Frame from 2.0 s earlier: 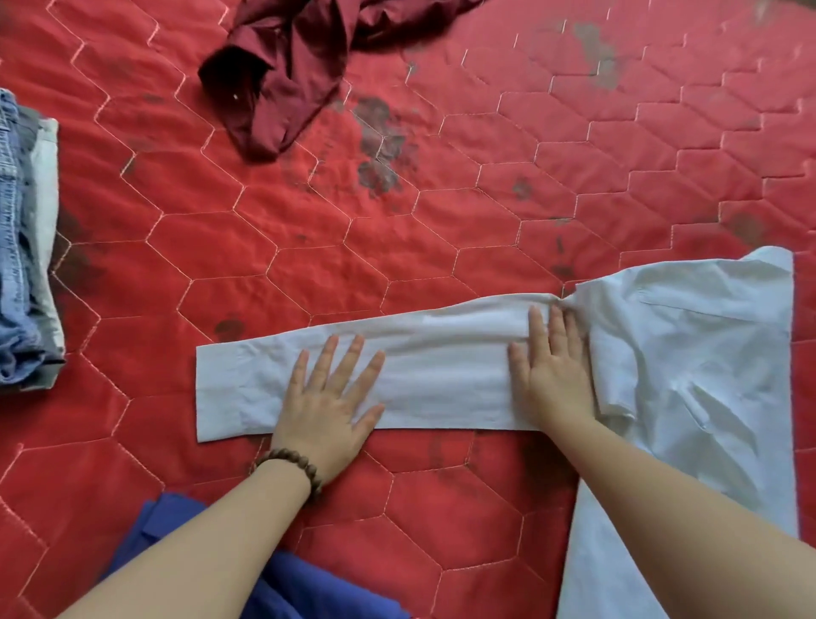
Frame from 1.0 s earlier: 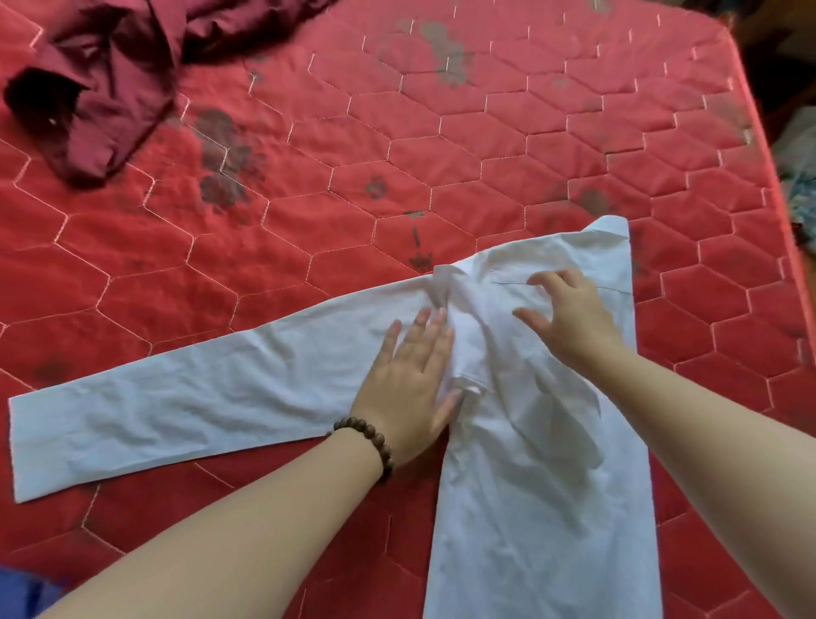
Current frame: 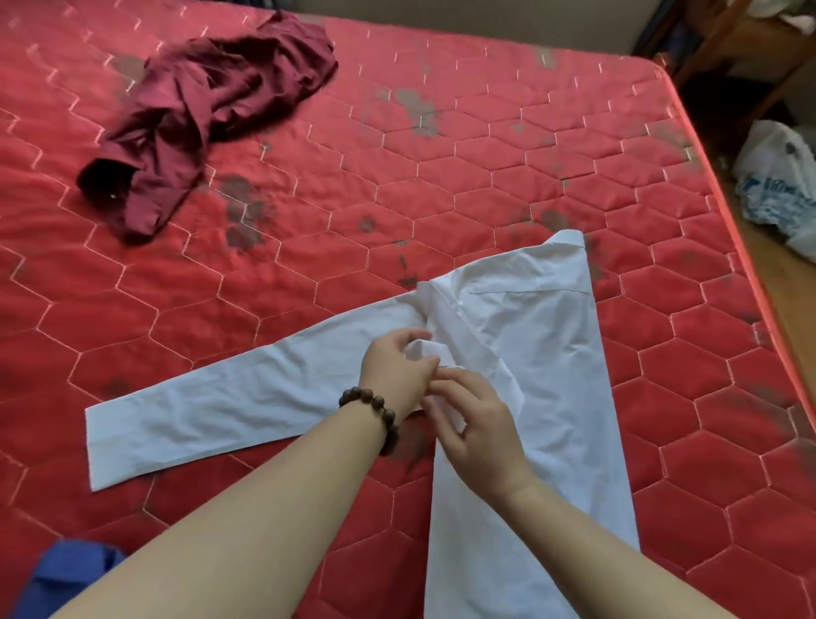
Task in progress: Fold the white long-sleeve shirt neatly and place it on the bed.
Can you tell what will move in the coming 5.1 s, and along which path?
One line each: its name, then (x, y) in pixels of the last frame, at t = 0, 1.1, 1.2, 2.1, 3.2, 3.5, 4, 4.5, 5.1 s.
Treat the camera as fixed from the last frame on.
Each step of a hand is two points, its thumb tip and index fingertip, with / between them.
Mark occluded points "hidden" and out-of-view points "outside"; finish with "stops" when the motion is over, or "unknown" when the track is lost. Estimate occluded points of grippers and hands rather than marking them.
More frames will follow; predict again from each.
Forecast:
white long-sleeve shirt: (516, 396) (436, 366) (426, 367) (400, 369) (447, 373) stops
left hand: (435, 352)/(433, 330) (122, 406)/(132, 377) (116, 391)/(121, 373) (101, 419)/(99, 402) (168, 454)/(143, 399) (150, 448)/(149, 400) (126, 468)/(111, 402) (306, 372)/(313, 338) (234, 356)/(213, 366)
right hand: (428, 394)/(423, 384) (307, 398)/(310, 366) (298, 393)/(306, 368) (220, 425)/(193, 381) (217, 464)/(205, 427) (229, 457)/(221, 410) (223, 446)/(232, 401) (399, 338)/(392, 304) (356, 344)/(361, 308)

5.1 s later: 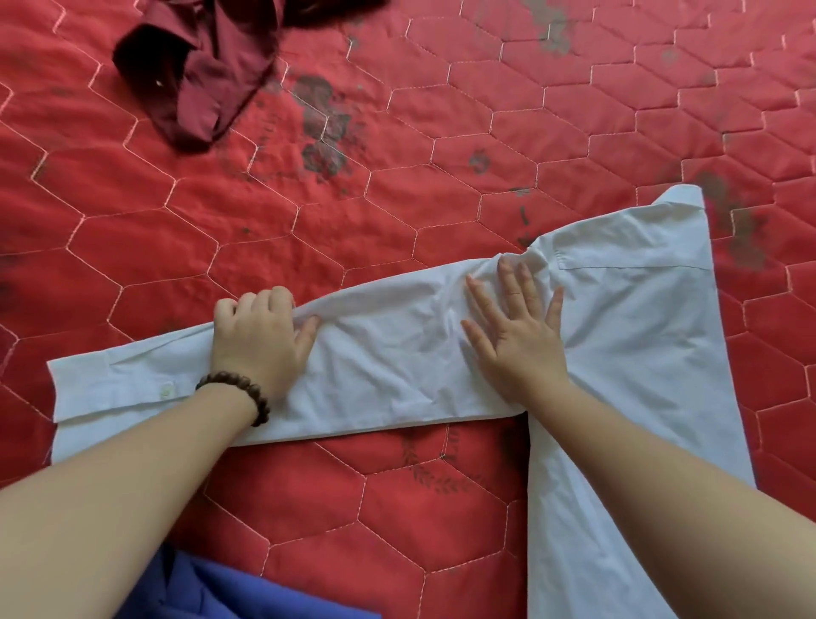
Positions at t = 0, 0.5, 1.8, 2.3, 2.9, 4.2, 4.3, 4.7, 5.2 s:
white long-sleeve shirt: (606, 376) (602, 368) (571, 324) (571, 324) (571, 324) (584, 401) (579, 407) (585, 399) (593, 392)
left hand: (315, 315)/(284, 323) (330, 313)/(293, 335) (239, 334)/(202, 281) (189, 435)/(162, 347) (103, 421)/(117, 367) (560, 373)/(543, 310) (540, 371)/(538, 307) (534, 365)/(531, 325) (535, 371)/(542, 325)
right hand: (469, 318)/(473, 272) (528, 259)/(553, 241) (266, 351)/(277, 297) (195, 383)/(194, 325) (105, 453)/(137, 367) (800, 382)/(782, 322) (769, 399)/(770, 343) (641, 310)/(657, 256) (648, 295)/(691, 306)

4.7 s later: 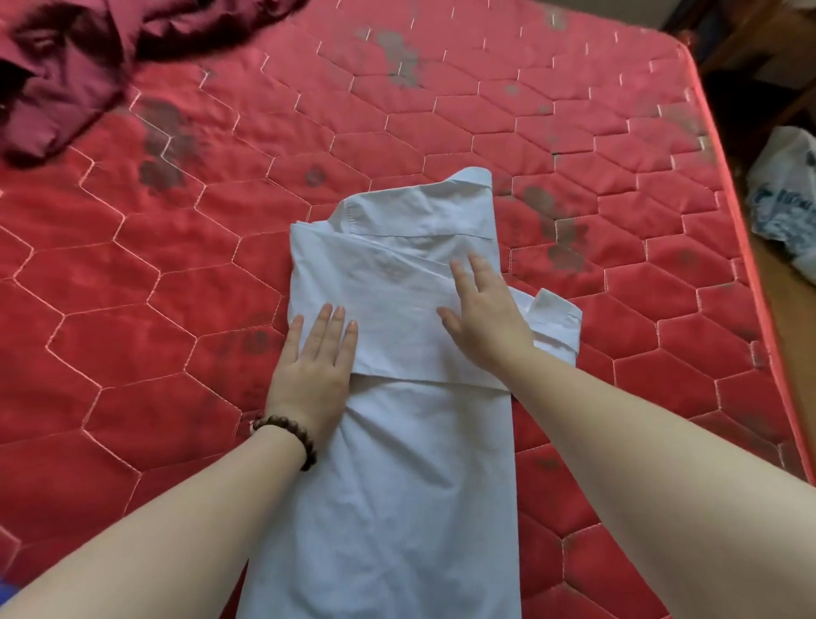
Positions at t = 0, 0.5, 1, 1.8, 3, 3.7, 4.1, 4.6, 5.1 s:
white long-sleeve shirt: (402, 396) (413, 389) (418, 385) (414, 385) (373, 325) (357, 337) (396, 370) (398, 395) (406, 401)
left hand: (333, 359)/(341, 323) (333, 366)/(352, 323) (331, 363)/(347, 322) (356, 370)/(347, 331) (519, 305)/(530, 295) (572, 347)/(567, 317) (496, 281)/(489, 291) (339, 296)/(327, 305) (336, 301)/(319, 262)
right hand: (442, 306)/(457, 256) (456, 294)/(493, 303) (460, 292)/(490, 275) (465, 337)/(473, 295) (651, 346)/(658, 321) (671, 344)/(689, 347) (517, 326)/(502, 305) (443, 341)/(449, 298) (436, 328)/(442, 284)

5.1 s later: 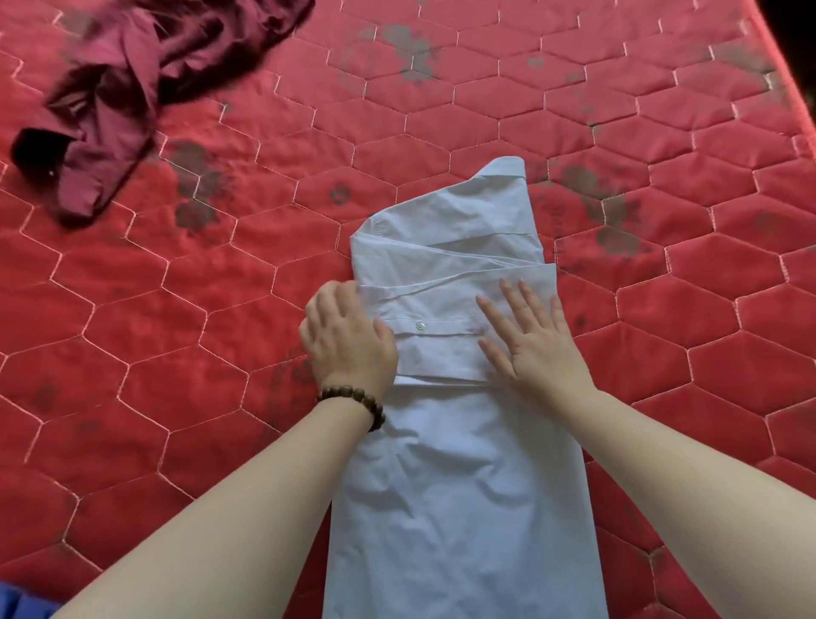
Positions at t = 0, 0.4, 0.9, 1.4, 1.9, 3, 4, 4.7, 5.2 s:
left hand: (376, 322)/(354, 284) (437, 351)/(432, 302) (441, 342)/(424, 286) (401, 448)/(372, 393) outside/(389, 557) outside (352, 436)/(343, 461) (392, 460)/(381, 410) (364, 424)/(355, 421)
right hand: (482, 337)/(484, 290) (466, 335)/(470, 291) (469, 333)/(478, 287) (503, 440)/(517, 390) outside/(507, 549) outside (570, 436)/(566, 448) (508, 454)/(513, 401) (528, 406)/(546, 391)

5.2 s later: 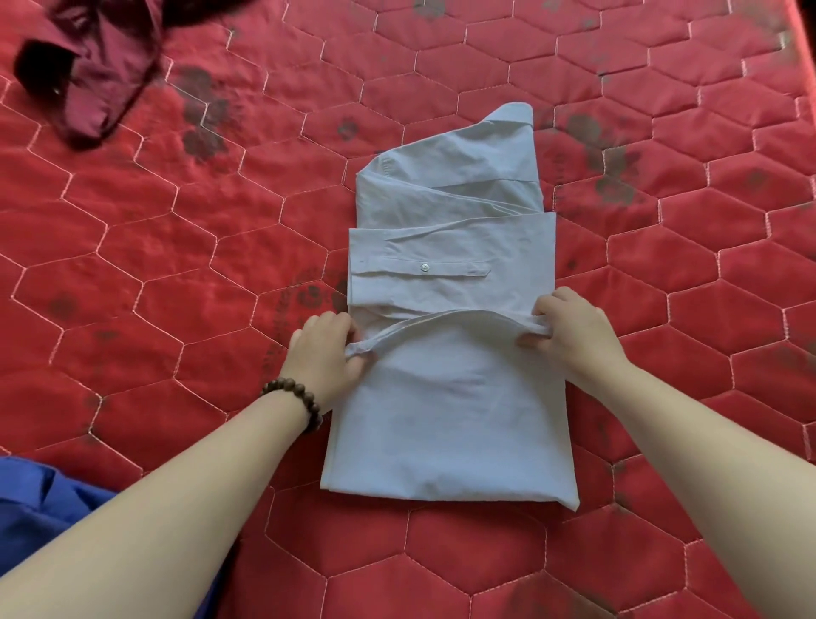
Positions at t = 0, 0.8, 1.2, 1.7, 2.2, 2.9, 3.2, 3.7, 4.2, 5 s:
white long-sleeve shirt: (453, 319) (455, 305) (455, 305) (452, 307) (448, 361) (436, 331) (443, 305) stops
left hand: (366, 345)/(358, 341) (421, 358)/(427, 311) (413, 391)/(415, 339) (330, 354)/(372, 328) (333, 423)/(371, 383) (338, 311)/(325, 337) (339, 258)/(350, 270) (353, 292)/(337, 315) (348, 293)/(343, 310) (426, 330)/(414, 277)
right hand: (517, 337)/(535, 324) (470, 357)/(471, 312) (454, 443)/(453, 377) (575, 379)/(537, 342) (551, 438)/(505, 404) (523, 316)/(536, 349) (549, 294)/(561, 312) (535, 298)/(539, 317) (531, 299)/(536, 321) (482, 307)/(496, 267)

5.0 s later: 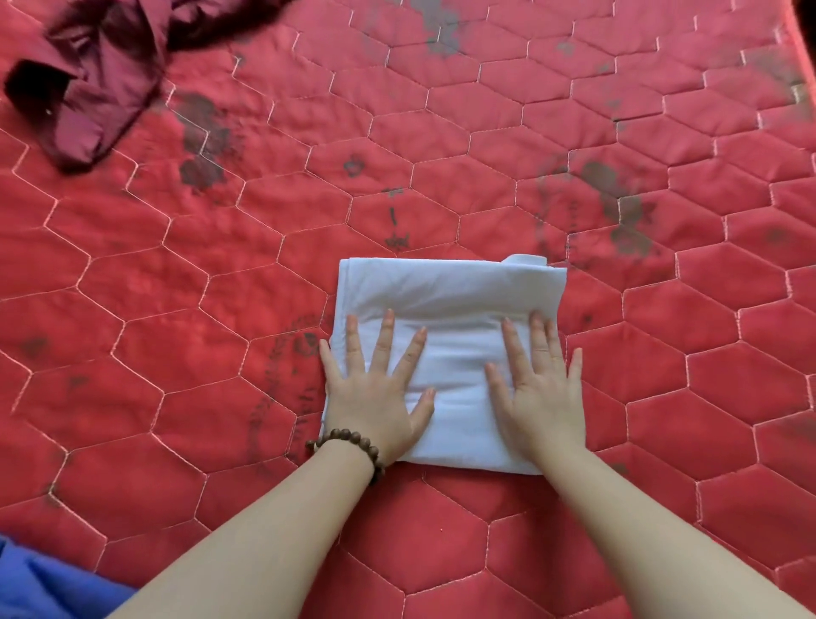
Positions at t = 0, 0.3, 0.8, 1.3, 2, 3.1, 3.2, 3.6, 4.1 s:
white long-sleeve shirt: (449, 362) (449, 362) (436, 364) (389, 415) (387, 429) (433, 580) (436, 568) (434, 567) (424, 561)
left hand: (429, 387)/(418, 328) (493, 431)/(487, 362) (459, 439)/(504, 408) (330, 526)/(371, 462) (318, 552)/(371, 485) (330, 509)/(320, 469) (321, 506)/(324, 460) (330, 495)/(329, 462) (356, 464)/(332, 434)
right hand: (490, 363)/(506, 319) (546, 333)/(496, 298) (532, 372)/(491, 329) (493, 517)/(444, 448) (516, 503)/(476, 472) (462, 438)/(482, 431) (458, 421)/(479, 410) (461, 414)/(476, 409) (463, 423)/(482, 386)

